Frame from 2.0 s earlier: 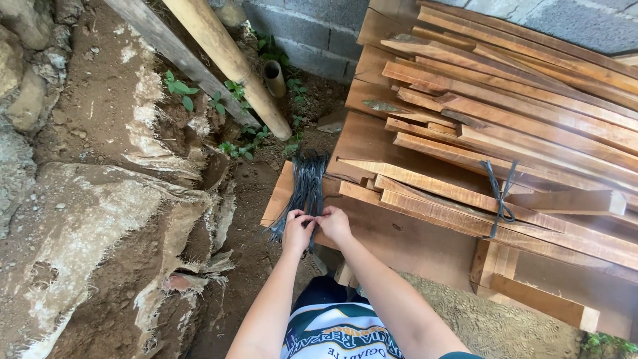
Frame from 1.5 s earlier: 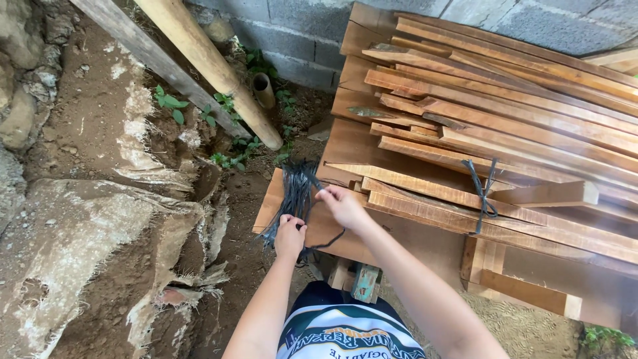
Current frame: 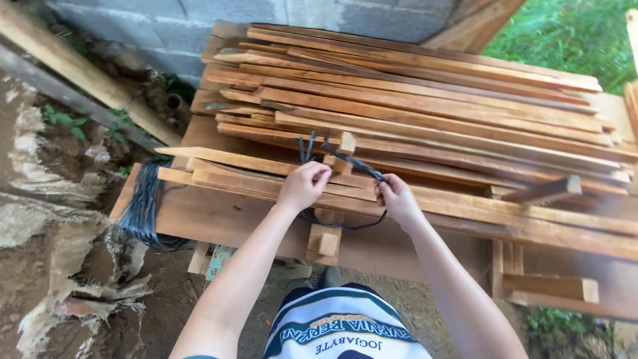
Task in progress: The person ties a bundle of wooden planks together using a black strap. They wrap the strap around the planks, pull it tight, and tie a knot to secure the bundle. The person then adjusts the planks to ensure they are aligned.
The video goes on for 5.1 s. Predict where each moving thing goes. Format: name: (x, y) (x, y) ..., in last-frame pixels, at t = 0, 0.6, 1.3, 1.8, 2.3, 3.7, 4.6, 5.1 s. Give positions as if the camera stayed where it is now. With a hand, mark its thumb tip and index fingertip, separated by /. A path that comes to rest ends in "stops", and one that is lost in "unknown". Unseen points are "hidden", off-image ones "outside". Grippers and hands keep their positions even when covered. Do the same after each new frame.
black strap: (381, 191) (476, 222) (466, 205) (476, 203) (500, 231) (533, 207) hidden hidden
bundle of wooden planks: (399, 202) (399, 202) (397, 202) (396, 202) (386, 206) (412, 197) (395, 204) (399, 203)
left hand: (328, 175)/(330, 174) (418, 232)/(418, 187) (417, 228)/(430, 187) (415, 226)/(428, 186) (414, 228)/(426, 186) (484, 200)/(448, 197) (473, 204)/(438, 203) (477, 202)/(442, 202)
right hand: (382, 183)/(375, 182) (472, 215)/(471, 203) (466, 213)/(470, 189) (478, 213)/(475, 191) (497, 229)/(474, 238) (544, 184)/(495, 212) unknown

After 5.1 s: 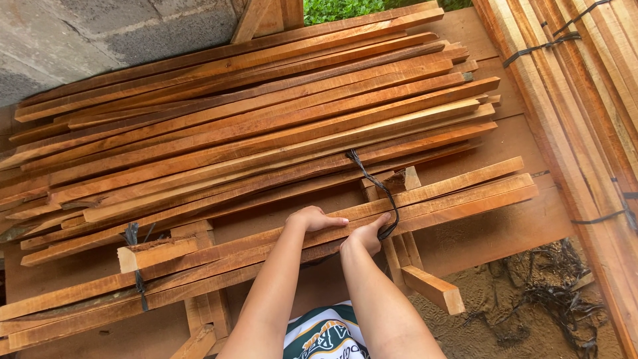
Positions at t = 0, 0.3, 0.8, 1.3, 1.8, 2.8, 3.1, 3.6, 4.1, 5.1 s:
black strap: hidden hidden hidden hidden (397, 218) (399, 214) (392, 215) (393, 216) (392, 228) (338, 245)
left hand: (347, 224)/(326, 225) (347, 223)/(326, 224) (347, 224)/(327, 223) (337, 245)/(329, 206) (323, 255)/(326, 206) (320, 252)/(326, 207) (320, 251)/(324, 206) (317, 253)/(325, 213) (322, 255)/(323, 210) (328, 236)/(323, 211)

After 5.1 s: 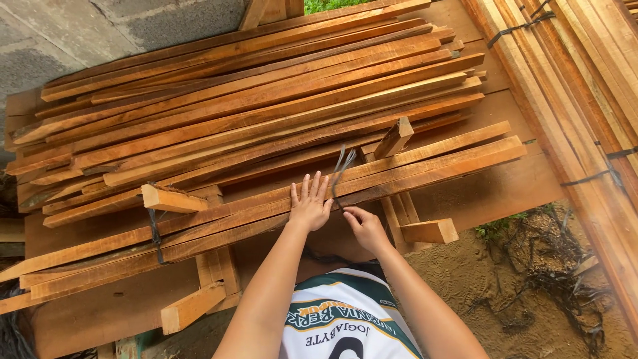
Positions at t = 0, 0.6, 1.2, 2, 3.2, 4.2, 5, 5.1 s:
black strap: (340, 205) (347, 219) (350, 224) (341, 155) (348, 183) (336, 158) (336, 168) (339, 165)
left hand: (330, 200)/(325, 179) (333, 193)/(322, 177) (335, 170)/(324, 183) (348, 160)/(346, 171) (339, 163)/(348, 172) (324, 145)/(331, 155) (330, 151)/(322, 165) (345, 156)/(340, 174)
right hand: (347, 215)/(343, 212) (352, 222)/(354, 223) (352, 211)/(349, 217) (347, 219)/(351, 230) (353, 133)/(345, 140) (341, 173)/(334, 174) (342, 167)/(342, 183) (342, 168)/(343, 184)

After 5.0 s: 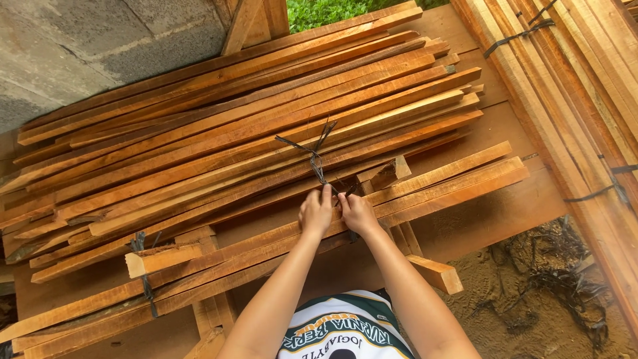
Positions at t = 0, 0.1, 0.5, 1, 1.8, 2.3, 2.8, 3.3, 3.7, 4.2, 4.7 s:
left hand: (328, 184)/(320, 193) (343, 186)/(339, 201) (328, 184)/(338, 193) (335, 190)/(340, 192) (337, 203)/(338, 198) (338, 204)/(337, 198) (338, 197)/(339, 196) (336, 197)/(338, 196) (336, 195)/(338, 198) (331, 182)/(338, 190) (320, 177)/(330, 187)
right hand: (340, 196)/(341, 212) (340, 197)/(342, 213) (342, 195)/(337, 210) (346, 189)/(338, 196) (340, 213)/(341, 201) (346, 210)/(340, 206) (347, 216)/(339, 210) (351, 213)/(344, 207) (345, 209)/(337, 204) (339, 197)/(335, 206) (341, 221)/(339, 220)

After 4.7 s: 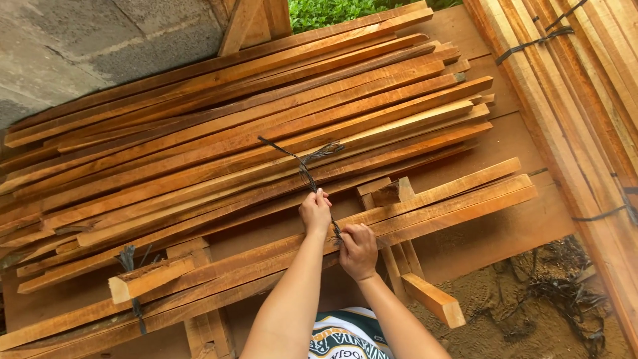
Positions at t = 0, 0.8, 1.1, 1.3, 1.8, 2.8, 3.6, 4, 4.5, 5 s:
black strap: (332, 221) (335, 225) (336, 224) (337, 222) (341, 227) (338, 224) (339, 206) (341, 227) stops
left hand: (319, 190)/(329, 200) (326, 239)/(319, 223) (328, 240)/(321, 221) (331, 237)/(321, 223) (335, 239)/(324, 227) (326, 232)/(323, 226) (336, 203)/(342, 212) (335, 205)/(342, 214) (345, 227)/(342, 223) (346, 229)/(342, 225)
right hand: (340, 238)/(338, 237) (337, 236)/(340, 237) (338, 236)/(341, 236) (338, 238)/(342, 238) (343, 241)/(345, 241) (339, 238)/(343, 237) (344, 219)/(341, 232) (344, 250)/(346, 259) (343, 250)/(345, 252) (343, 249)/(345, 250)

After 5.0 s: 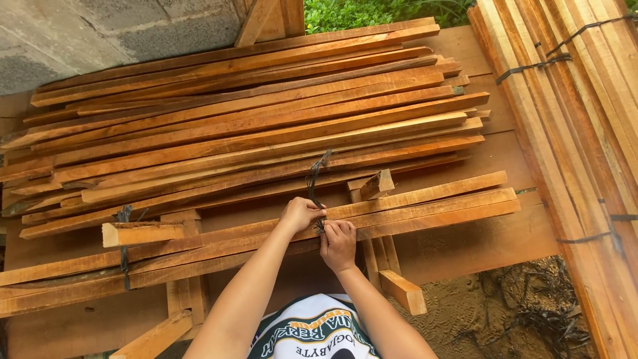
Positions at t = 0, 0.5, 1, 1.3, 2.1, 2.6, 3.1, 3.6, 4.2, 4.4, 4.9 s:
black strap: (321, 211) (324, 214) (325, 211) (326, 195) (324, 202) (321, 203) (321, 199) (319, 194) (326, 199) stops
left hand: (327, 214)/(324, 212) (328, 203)/(326, 209) (326, 197)/(330, 206) (325, 206)/(325, 208) (316, 188)/(320, 194) (307, 182)/(315, 190) (316, 165)/(323, 175) (326, 162)/(333, 168) (323, 207)/(325, 197) (318, 202)/(320, 199) (305, 201)/(323, 179)
right hand: (321, 231)/(323, 232) (322, 231)/(322, 231) (322, 227)/(323, 229) (325, 194)/(322, 208) (324, 204)/(316, 212) (320, 199)/(326, 202) (325, 198)/(329, 193) (318, 200)/(316, 201) (323, 195)/(319, 199) stops

